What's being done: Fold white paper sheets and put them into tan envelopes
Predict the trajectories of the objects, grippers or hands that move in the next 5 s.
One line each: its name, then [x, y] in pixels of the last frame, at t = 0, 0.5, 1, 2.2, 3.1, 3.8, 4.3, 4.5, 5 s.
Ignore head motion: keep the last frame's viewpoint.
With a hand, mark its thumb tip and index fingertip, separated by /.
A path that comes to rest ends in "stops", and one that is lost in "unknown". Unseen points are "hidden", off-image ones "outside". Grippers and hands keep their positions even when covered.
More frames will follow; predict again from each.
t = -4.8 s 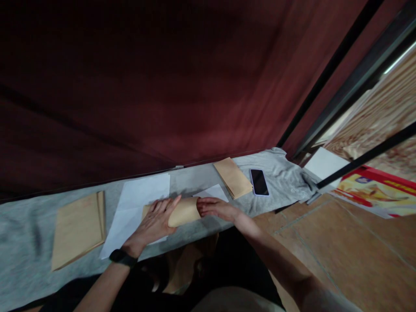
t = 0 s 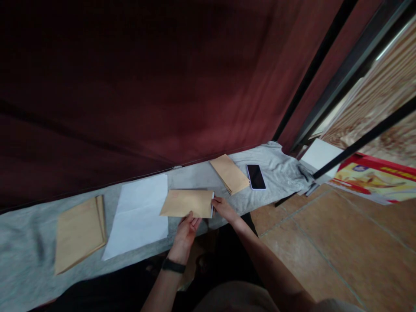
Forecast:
tan envelope: [188, 203] [190, 197] [192, 192] [195, 191] [194, 196] [194, 193] stops
folded white paper sheet: [213, 202] [214, 196] [217, 194] hidden hidden hidden hidden hidden hidden
right hand: [211, 201]/[208, 206] [213, 198]/[209, 192] [214, 195]/[212, 194] [213, 201]/[211, 200] [209, 211]/[204, 202] [210, 211]/[205, 203] [199, 214]/[195, 203] [206, 219]/[203, 206] [205, 220]/[201, 208]

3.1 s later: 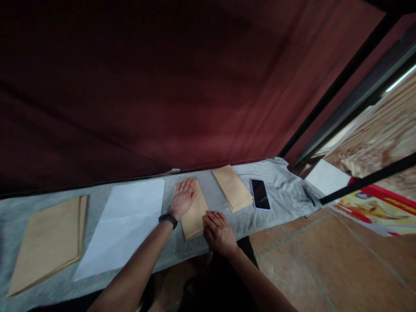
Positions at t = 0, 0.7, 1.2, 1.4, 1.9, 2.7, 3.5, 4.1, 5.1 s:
left hand: [199, 194]/[197, 185] [202, 229]/[205, 214] [198, 238]/[201, 228] [197, 243]/[202, 230] [196, 241]/[200, 230] [196, 239]/[201, 231] [197, 238]/[202, 231] [197, 203]/[200, 195] [196, 227]/[198, 213]
right hand: [207, 229]/[202, 217] [208, 229]/[203, 218] [195, 231]/[192, 218] [203, 238]/[200, 221] [201, 240]/[198, 224] [196, 223]/[191, 213] [189, 206]/[190, 192] [197, 219]/[195, 207] [197, 202]/[195, 191]

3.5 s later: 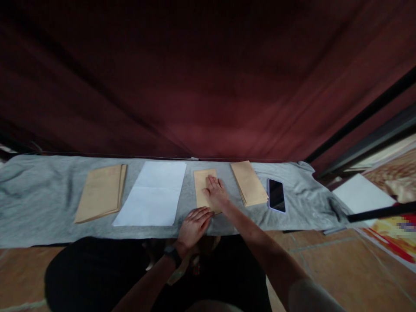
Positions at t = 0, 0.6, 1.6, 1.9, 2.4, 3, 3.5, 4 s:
left hand: [209, 219]/[214, 214] [213, 188]/[216, 183] [209, 210]/[212, 198] [209, 211]/[214, 200] [208, 211]/[213, 200] [210, 212]/[213, 200] [215, 185]/[216, 177] [209, 219]/[213, 207]
right hand: [205, 190]/[207, 178] [210, 204]/[210, 192] [212, 188]/[212, 178] [211, 182]/[213, 173] [214, 202]/[215, 190] [220, 219]/[217, 207] stops

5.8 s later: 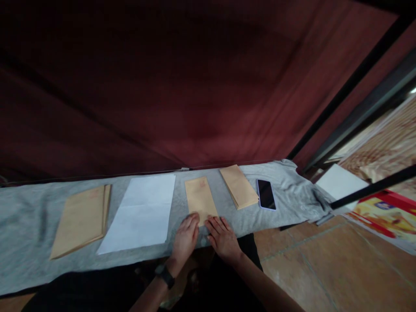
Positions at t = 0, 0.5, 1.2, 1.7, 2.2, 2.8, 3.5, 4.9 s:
left hand: [196, 226]/[201, 221] [206, 191]/[206, 181] [204, 218]/[210, 207] [199, 226]/[204, 215] [199, 226]/[201, 226] [198, 226]/[201, 225] [198, 225]/[202, 221] [214, 198]/[214, 187]
right hand: [207, 237]/[204, 223] [208, 235]/[204, 221] [207, 237]/[204, 222] [213, 226]/[207, 217] [213, 225]/[209, 222] [212, 222]/[209, 221] [203, 234]/[198, 221] [209, 235]/[205, 221]

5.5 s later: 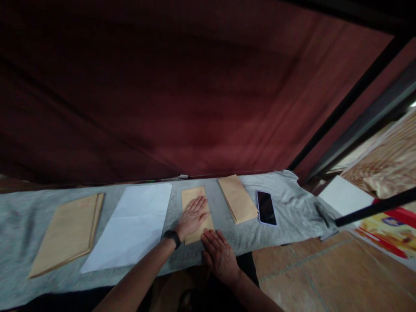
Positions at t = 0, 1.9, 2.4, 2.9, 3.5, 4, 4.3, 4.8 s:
tan envelope: [197, 214] [197, 211] [200, 202] [197, 214] [198, 215] [198, 211] stops
left hand: [207, 214]/[207, 201] [196, 254]/[196, 238] [210, 226]/[208, 219] unknown
right hand: [203, 254]/[201, 237] [213, 232]/[212, 228] [199, 232]/[194, 228] [211, 250]/[205, 235] [210, 250]/[204, 235] [212, 250]/[205, 236] [217, 240]/[210, 229] [216, 239]/[209, 230]

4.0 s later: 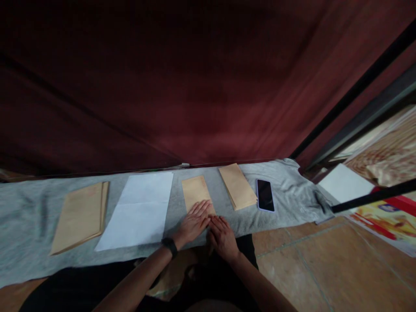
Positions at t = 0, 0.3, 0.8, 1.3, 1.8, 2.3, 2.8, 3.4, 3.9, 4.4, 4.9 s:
left hand: [208, 219]/[212, 206] [203, 232]/[209, 220] [193, 232]/[206, 222] [196, 232]/[205, 223] [208, 199]/[208, 188] [208, 205]/[210, 193] [203, 236]/[207, 218] [192, 249]/[194, 226] stops
right hand: [212, 233]/[205, 221] [217, 225]/[210, 215] [216, 224]/[209, 216] [206, 233]/[201, 220] [208, 238]/[203, 224] [208, 237]/[203, 225] [206, 236]/[203, 222] [213, 236]/[210, 220] [204, 215]/[205, 202] [195, 205]/[198, 192] [196, 199]/[202, 187]

